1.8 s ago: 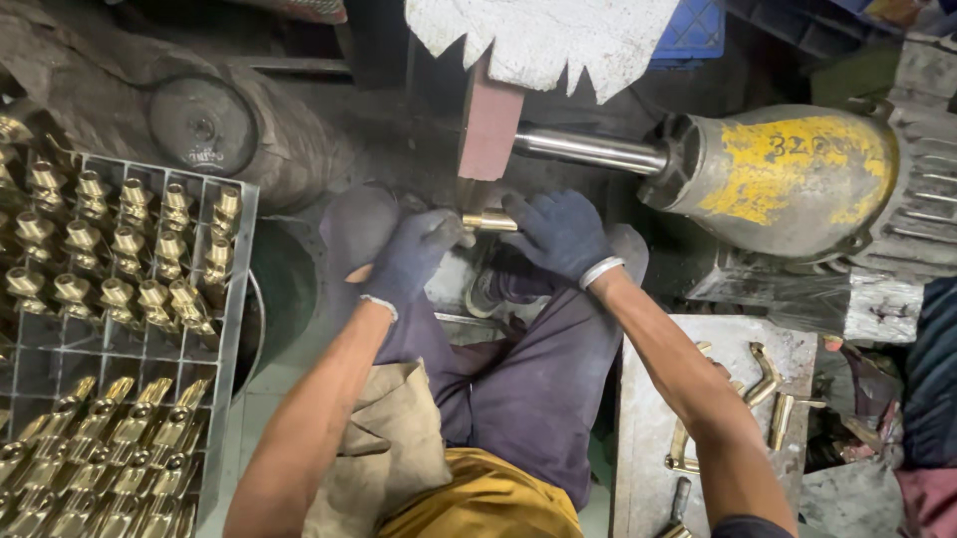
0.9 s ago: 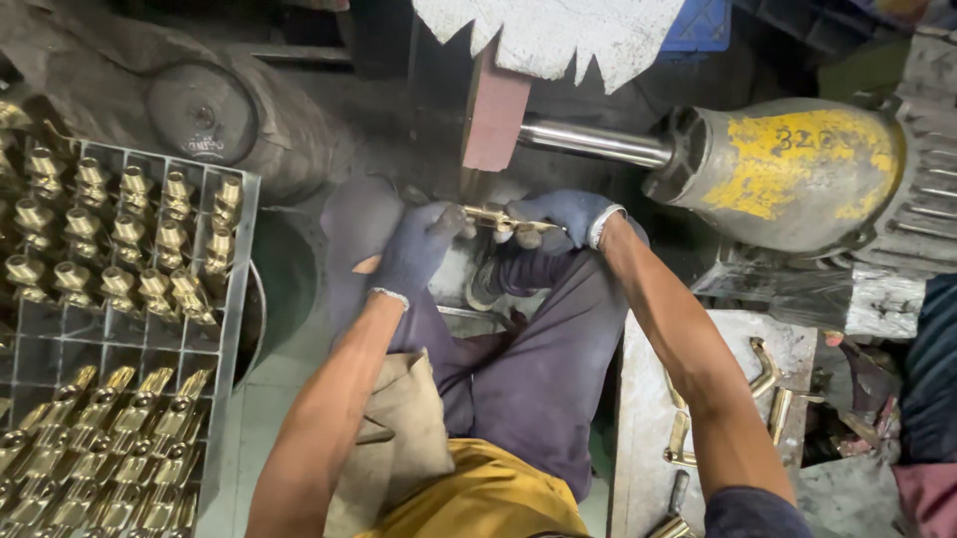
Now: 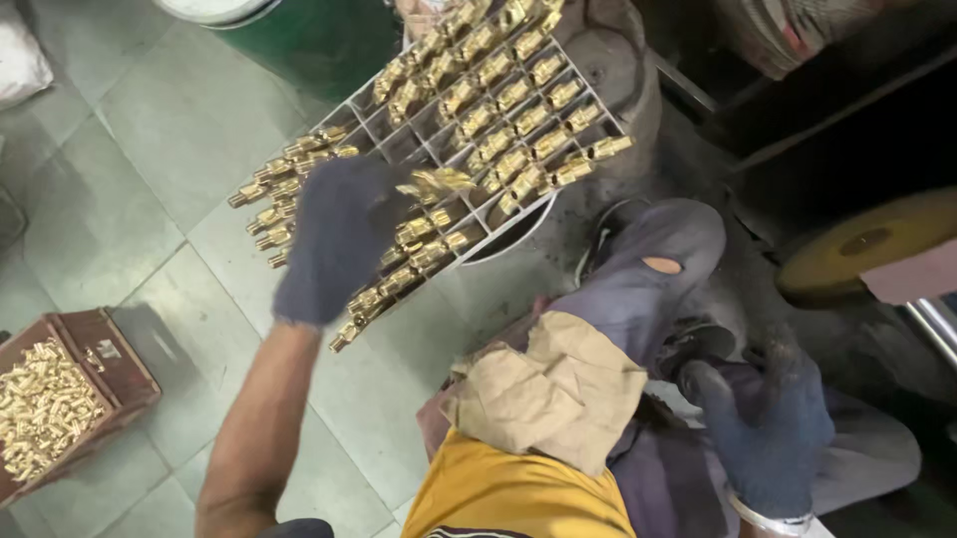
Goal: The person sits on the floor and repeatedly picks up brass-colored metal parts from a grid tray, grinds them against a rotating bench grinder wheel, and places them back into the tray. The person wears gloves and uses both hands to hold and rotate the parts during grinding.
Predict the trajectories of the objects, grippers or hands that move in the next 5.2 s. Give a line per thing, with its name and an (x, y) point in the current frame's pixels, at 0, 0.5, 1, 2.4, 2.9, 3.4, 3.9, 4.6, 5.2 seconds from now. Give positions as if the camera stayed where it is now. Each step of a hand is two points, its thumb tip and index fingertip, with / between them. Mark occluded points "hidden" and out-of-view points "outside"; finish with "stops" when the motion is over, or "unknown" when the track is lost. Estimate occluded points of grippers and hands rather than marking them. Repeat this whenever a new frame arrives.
brass faucet spout part: (437, 184) (377, 155) hidden (369, 139) stops
brass faucet spout part: hidden (404, 98) (415, 94) (749, 373) (829, 345) (838, 332) (834, 344) (831, 350) (833, 331)
left hand: (408, 199)/(412, 172) (356, 165)/(352, 158) (408, 113)/(406, 79) (700, 332)/(725, 328) (783, 316)/(776, 326) (804, 308)/(792, 319) (809, 309)/(793, 323) (791, 322)/(785, 338) (805, 307)/(785, 315)
right hand: (698, 370)/(768, 328) (717, 375)/(777, 336) (711, 377)/(768, 339) (751, 411)/(801, 387) (847, 383)/(884, 359) (838, 357)/(851, 333) (844, 374)/(840, 344) (839, 380)/(878, 357) (829, 352)/(828, 332)

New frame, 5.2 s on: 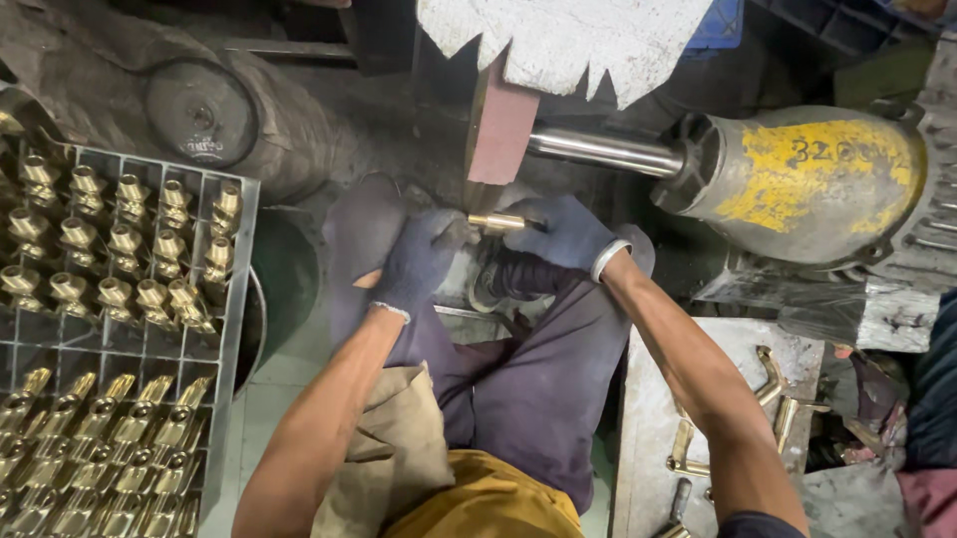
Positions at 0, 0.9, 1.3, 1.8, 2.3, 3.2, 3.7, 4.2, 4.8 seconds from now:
brass faucet spout part: (501, 221) (502, 314) (408, 406) (304, 446) (9, 530) outside hidden hidden outside
brass faucet spout part: hidden hidden outside outside outside outside outside outside (382, 392)
left hand: (465, 224)/(468, 235) (466, 325)/(469, 314) (336, 420)/(350, 405) (234, 495)/(242, 459) outside outside outside outside (340, 373)/(352, 363)
right hand: (512, 241)/(505, 219) (518, 336)/(517, 287) (483, 404)/(473, 344) (376, 404)/(356, 397) (359, 377)/(342, 330) (456, 332)/(364, 339) (469, 368)/(420, 357) (404, 385)/(394, 341) (406, 413)/(401, 375)

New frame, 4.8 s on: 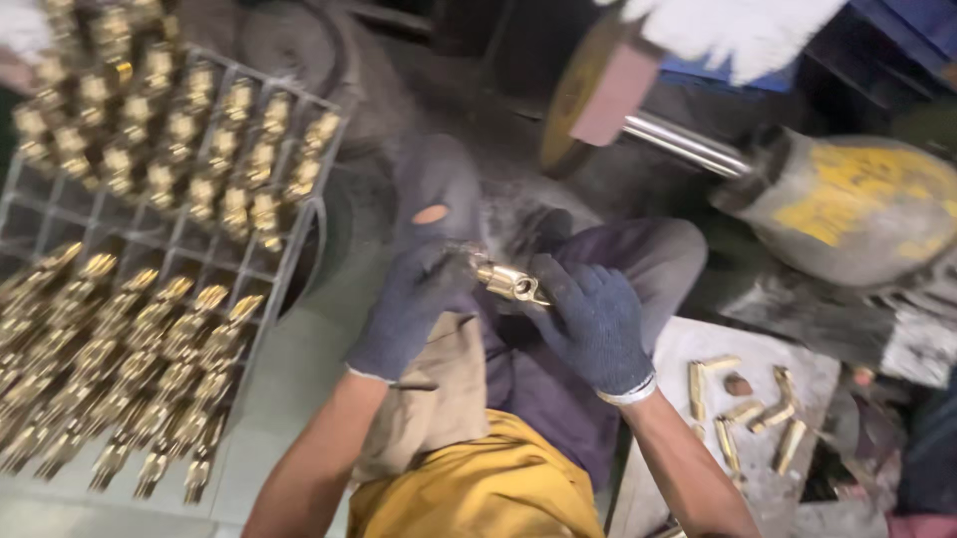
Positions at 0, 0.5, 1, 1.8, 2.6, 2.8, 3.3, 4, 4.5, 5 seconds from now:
brass faucet spout part: (508, 281) (591, 189) (593, 167) (622, 206) (593, 167) (597, 169) (598, 179) (608, 200) (622, 287) (489, 310)
left hand: (458, 266)/(466, 262) (550, 184)/(548, 202) (556, 161)/(555, 179) (568, 197)/(566, 198) (559, 168)/(560, 179) (560, 167)/(557, 178) (555, 165)/(552, 177) (559, 181)/(561, 190) (547, 281)/(554, 258) (421, 334)/(419, 304)
right hand: (529, 304)/(541, 259) (613, 215)/(622, 175) (603, 187)/(608, 155) (633, 233)/(631, 209) (607, 187)/(612, 156) (604, 188)/(602, 163) (605, 182)/(591, 189) (613, 188)/(595, 214) (704, 267)/(635, 254) (649, 305)/(629, 233)

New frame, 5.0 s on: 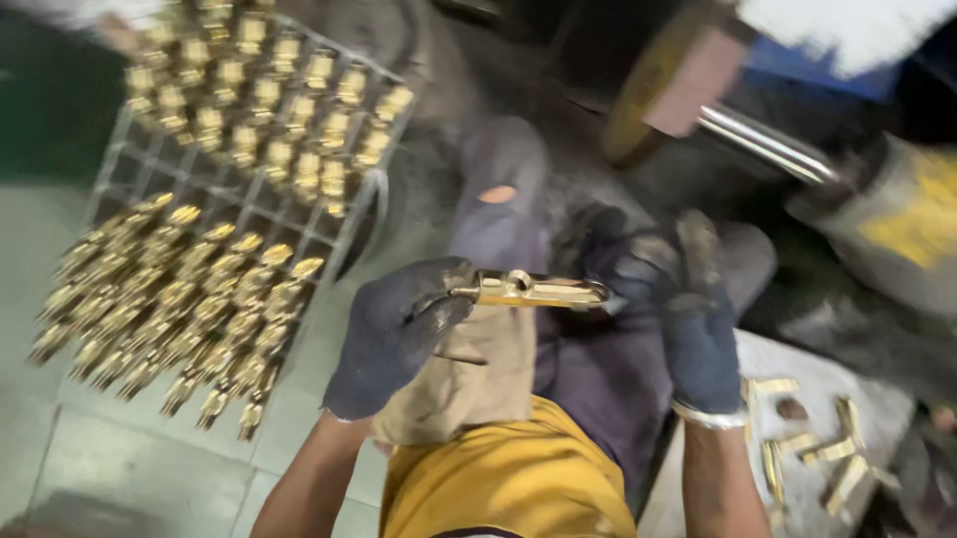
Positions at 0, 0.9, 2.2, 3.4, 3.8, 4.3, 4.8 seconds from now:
brass faucet spout part: (531, 290) (17, 231) hidden hidden hidden hidden hidden
brass faucet spout part: hidden (294, 207) (330, 153) (523, 321) (442, 308) (276, 276) (276, 272)
left hand: (460, 308)/(461, 279) outside (310, 179)/(319, 174) (473, 314)/(500, 276) (384, 331)/(382, 300) (262, 307)/(252, 303) (265, 294)/(239, 276)
right hand: (701, 299)/(683, 225) (604, 233)/(616, 200) (613, 281)/(630, 243) (565, 364)/(568, 319) (523, 332)/(544, 274) (552, 306)/(587, 241) (542, 311)/(568, 255)

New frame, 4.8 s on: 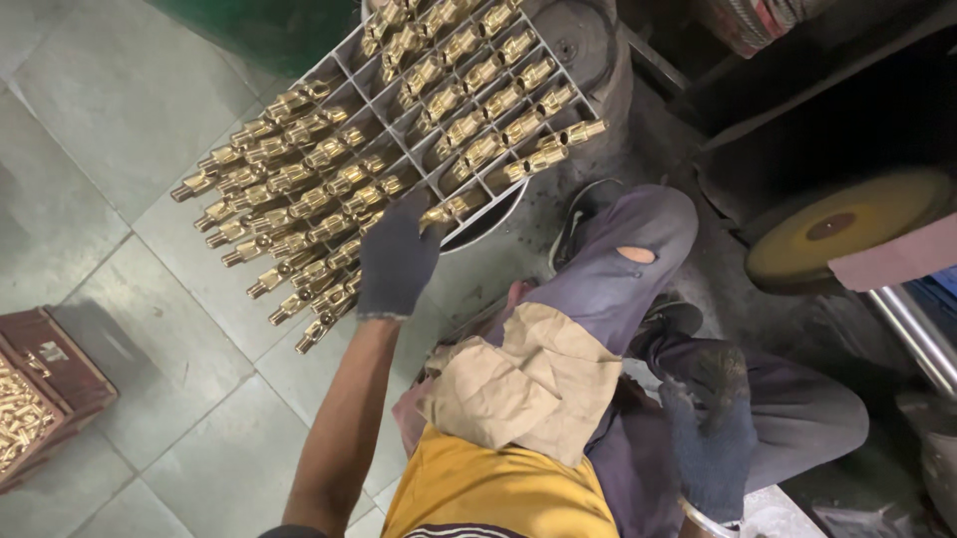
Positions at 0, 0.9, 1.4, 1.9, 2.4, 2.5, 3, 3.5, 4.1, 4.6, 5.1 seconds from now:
brass faucet spout part: (478, 154) (482, 147) (419, 182) (421, 190) stops
brass faucet spout part: (462, 130) (462, 130) (462, 130) (464, 126) (435, 145) (418, 142) (408, 166) stops
brass faucet spout part: hidden hidden hidden hidden (442, 96) (442, 96) (442, 96) (456, 95) (377, 130) (383, 144) (383, 144)
left hand: (436, 220)/(424, 193) (459, 144)/(480, 143) (402, 182)/(399, 181) (449, 137)/(476, 105) (424, 125)/(423, 127) (408, 129)/(403, 131) (386, 163)/(380, 165) (451, 113)/(462, 96) (355, 118)/(356, 143) (348, 84)/(344, 66) (425, 73)/(438, 61)
right hand: (665, 385)/(719, 352) (668, 382)/(723, 348) (662, 382)/(704, 345) (665, 380)/(703, 345) (670, 386)/(704, 352) (669, 384)/(706, 351) (664, 383)/(705, 348) (671, 385)/(705, 351) (661, 378)/(698, 344) (662, 380)/(699, 346) (663, 385)/(693, 356)

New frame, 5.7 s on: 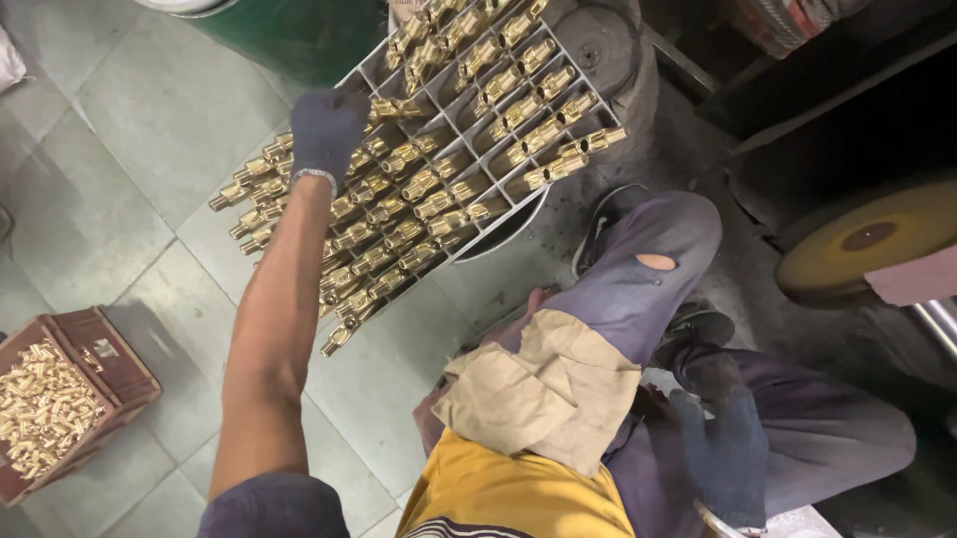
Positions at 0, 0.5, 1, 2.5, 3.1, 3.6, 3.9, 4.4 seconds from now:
brass faucet spout part: (389, 108) (383, 127) (383, 127) hidden hidden hidden hidden hidden
brass faucet spout part: hidden hidden hidden (831, 397) (831, 356) (846, 399) (869, 457) (816, 503)
left hand: (363, 95)/(361, 111) (334, 67)/(340, 62) (356, 131)/(364, 119) (801, 368)/(799, 367) (796, 334)/(780, 341) (796, 360)/(788, 365) (822, 407)/(849, 409) (775, 394)/(830, 374)
right hand: (683, 396)/(713, 366) (681, 397)/(721, 365) (684, 404)/(719, 378) (836, 423)/(886, 397) (829, 378)/(838, 349) (848, 426)/(868, 391) (858, 485)/(912, 459) outside/(767, 478)

